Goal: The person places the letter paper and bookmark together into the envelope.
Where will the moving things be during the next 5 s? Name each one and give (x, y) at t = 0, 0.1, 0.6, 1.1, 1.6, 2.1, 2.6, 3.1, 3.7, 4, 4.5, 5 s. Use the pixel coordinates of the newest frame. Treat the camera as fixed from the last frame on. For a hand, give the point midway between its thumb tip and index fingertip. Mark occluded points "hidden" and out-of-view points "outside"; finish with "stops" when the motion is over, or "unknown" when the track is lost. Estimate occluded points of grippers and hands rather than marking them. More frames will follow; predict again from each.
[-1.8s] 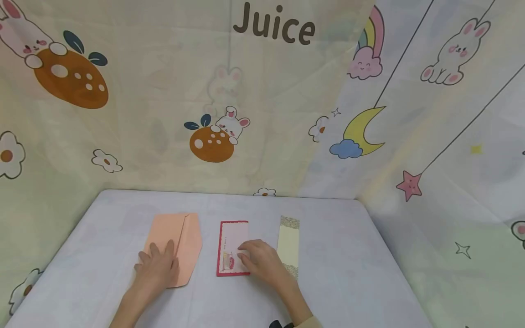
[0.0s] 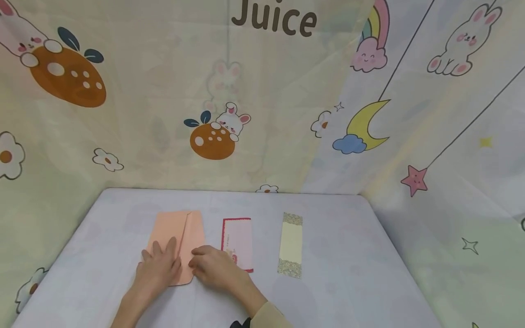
pink letter paper with red border: (238, 244) (238, 244) (238, 244) (238, 244) (238, 244) (238, 244) (236, 244) (236, 244) (235, 245) (234, 245) (233, 243) (226, 241)
left hand: (177, 251) (179, 252) (181, 264) (181, 276) stops
right hand: (193, 271) (193, 271) (193, 271) (193, 271) (194, 270) (218, 254) (233, 248) (243, 243) (250, 243) (250, 244) (248, 243) (241, 241)

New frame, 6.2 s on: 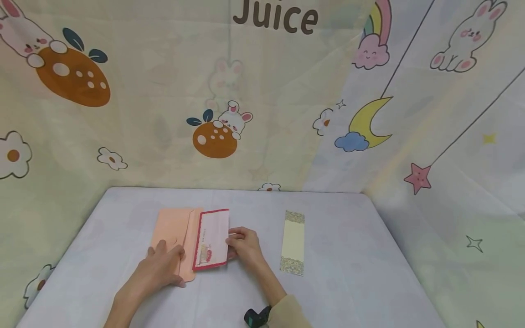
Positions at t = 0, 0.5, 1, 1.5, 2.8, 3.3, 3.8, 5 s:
pink letter paper with red border: (212, 240) (206, 240) (202, 241) (198, 241) (190, 242) (187, 242) stops
right hand: (228, 238) (221, 238) (217, 239) (212, 240) (196, 244) (190, 244) (188, 244) (196, 244)

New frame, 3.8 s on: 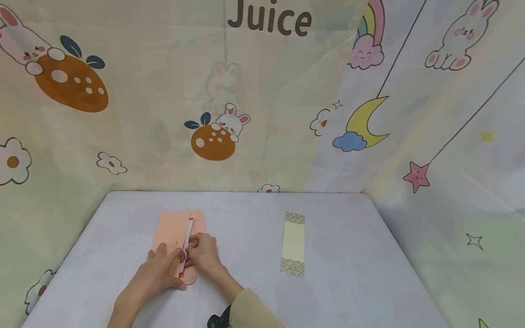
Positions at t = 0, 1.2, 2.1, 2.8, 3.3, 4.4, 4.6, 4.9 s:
right hand: (188, 247) (195, 246) (226, 250) (255, 251) (272, 250) (297, 245) (297, 245) (300, 241)

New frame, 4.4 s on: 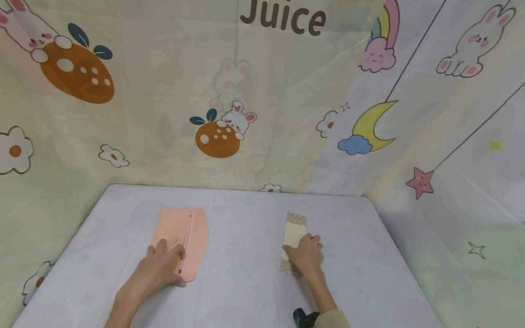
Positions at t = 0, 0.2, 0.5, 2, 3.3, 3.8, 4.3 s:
cream bookmark with patterned ends: (294, 242) (294, 244) (294, 244) (281, 244) (259, 243) (252, 242) (244, 242)
right hand: (298, 246) (298, 246) (302, 242) (292, 243) (269, 240) (262, 239) (255, 239)

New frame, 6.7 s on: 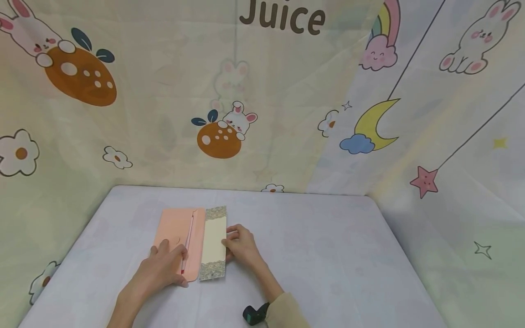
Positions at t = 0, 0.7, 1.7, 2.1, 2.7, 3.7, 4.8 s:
cream bookmark with patterned ends: (214, 242) (207, 242) (201, 242) (198, 242) (196, 243) (191, 243) (190, 238)
right hand: (225, 238) (217, 238) (210, 239) (207, 239) (202, 242) (192, 242) (189, 248)

